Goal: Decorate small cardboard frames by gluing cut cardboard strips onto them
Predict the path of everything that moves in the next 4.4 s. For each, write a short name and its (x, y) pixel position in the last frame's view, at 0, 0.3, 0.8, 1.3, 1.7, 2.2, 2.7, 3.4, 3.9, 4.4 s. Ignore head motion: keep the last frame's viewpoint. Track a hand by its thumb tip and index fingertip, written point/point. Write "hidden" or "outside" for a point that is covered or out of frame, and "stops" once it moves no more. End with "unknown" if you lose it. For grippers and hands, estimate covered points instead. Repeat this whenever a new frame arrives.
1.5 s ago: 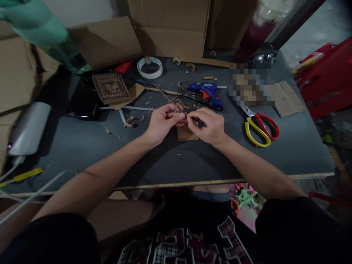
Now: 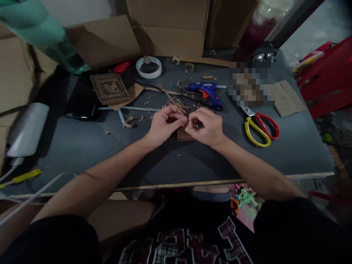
thin cardboard strip: (174, 101) (174, 101) (173, 100) (177, 99) (190, 100) (185, 95) (197, 103) (199, 111) (194, 112) (180, 101)
left hand: (191, 121)/(181, 116) (191, 120)/(185, 116) (189, 119)/(186, 111) (192, 122)/(191, 114) (192, 124)/(194, 119) (187, 117)/(187, 111) (188, 119)/(188, 113) (183, 116)/(185, 123) (186, 118)/(187, 123) (181, 122)/(185, 121)
right hand: (192, 121)/(190, 124) (193, 121)/(192, 125) (189, 120)/(188, 120) (190, 118)/(189, 120) (196, 112)/(193, 115) (198, 113)/(191, 107) (193, 118)/(187, 109) (194, 118)/(189, 113) (192, 119)/(186, 114) (190, 122)/(185, 120)

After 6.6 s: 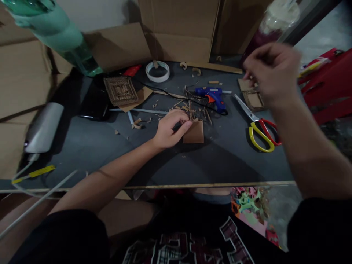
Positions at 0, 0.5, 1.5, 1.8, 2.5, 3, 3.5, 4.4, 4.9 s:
thin cardboard strip: (190, 111) (191, 105) (195, 105) (201, 109) (199, 119) (192, 112) (201, 115) (201, 123) (203, 124)
left hand: (190, 123)/(188, 127) (191, 122)/(188, 124) (193, 126)/(191, 124) (192, 126)/(192, 125) (196, 134)/(197, 134) (196, 130)/(191, 126) (196, 128)/(192, 127) (195, 127)/(192, 126) (189, 122)/(189, 124)

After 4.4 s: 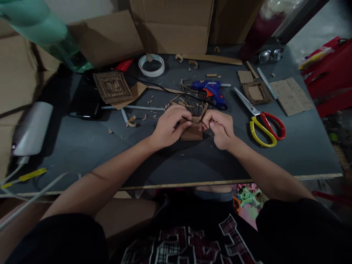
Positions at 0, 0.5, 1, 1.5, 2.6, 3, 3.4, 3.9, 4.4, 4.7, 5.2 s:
thin cardboard strip: (200, 118) (202, 119) (198, 106) (191, 107) (193, 116) (192, 119) (193, 120) (194, 118) (196, 125) stops
left hand: (192, 122)/(190, 122) (186, 117)/(186, 120) (182, 110)/(183, 111) (185, 111)/(184, 108) (192, 123)/(192, 120) (191, 124)/(192, 123) (194, 124)/(194, 122) (193, 124)/(193, 121) (193, 128)/(192, 127) stops
right hand: (208, 121)/(207, 132) (237, 105)/(236, 122) (215, 101)/(230, 69) (204, 112)/(201, 107) (197, 121)/(189, 114) (196, 123)/(188, 119) (198, 122)/(194, 117) (196, 123)/(202, 113) (198, 127)/(200, 128) (198, 128)/(198, 129) (198, 129)/(193, 127)

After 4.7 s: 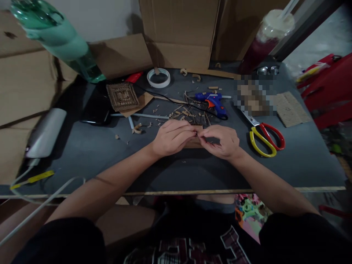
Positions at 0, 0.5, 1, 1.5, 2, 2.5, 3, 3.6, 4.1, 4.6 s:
thin cardboard strip: (197, 134) (197, 135) (197, 134) (197, 134) (196, 133) (195, 132) (198, 128) (192, 117) (193, 118) (197, 118)
left hand: (194, 136)/(194, 135) (193, 138)/(194, 136) (193, 137)/(194, 135) (195, 136)/(195, 134) (194, 137)/(194, 134) (195, 137)/(194, 134) (194, 133)/(194, 131) (192, 129)/(193, 127) (193, 130)/(194, 128) (199, 138)/(192, 128)
right hand: (199, 137)/(200, 138) (199, 138)/(195, 136) (198, 138)/(194, 135) (200, 137)/(200, 136) (201, 136)/(197, 137) (200, 135)/(195, 134) (201, 133)/(196, 132) (196, 132)/(196, 128) (198, 130)/(195, 130) (197, 131)/(196, 132)

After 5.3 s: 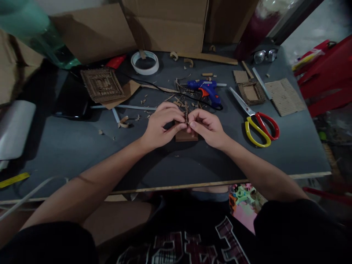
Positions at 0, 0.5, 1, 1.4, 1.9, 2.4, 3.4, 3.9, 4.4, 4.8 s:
thin cardboard strip: (186, 114) (185, 110) (184, 111) (192, 107) (184, 105) (195, 110) (194, 107) (196, 109) (192, 109) (187, 113)
left hand: (188, 126)/(184, 125) (189, 127)/(184, 123) (190, 124)/(184, 120) (188, 121)/(184, 119) (191, 126)/(184, 115) (186, 119)/(190, 114) (184, 119)/(189, 113) (184, 117)/(185, 115) (181, 113)/(182, 116) (184, 116)/(187, 117)
right hand: (189, 124)/(189, 126) (186, 123)/(186, 120) (190, 121)/(189, 125) (192, 117)/(191, 120) (191, 119)/(188, 120) (191, 120)/(188, 122) (191, 118)/(188, 118) (201, 112)/(197, 114) (197, 111)/(195, 93) (194, 113)/(189, 108)

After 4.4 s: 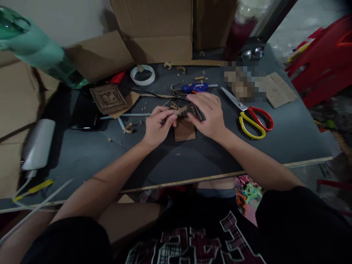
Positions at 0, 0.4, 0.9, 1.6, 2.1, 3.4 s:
thin cardboard strip: (186, 111) (182, 115) (182, 116) (181, 122) (180, 117) (179, 118)
left hand: (177, 115)/(178, 118) (179, 117)/(183, 118) (180, 118)/(182, 118) (180, 120)/(177, 128) (171, 121)/(177, 119) (179, 120)/(178, 123)
right hand: (190, 112)/(187, 97) (189, 114)/(183, 110) (186, 117)/(180, 113) (183, 126)/(181, 114) (186, 127)/(181, 115) (187, 122)/(184, 114)

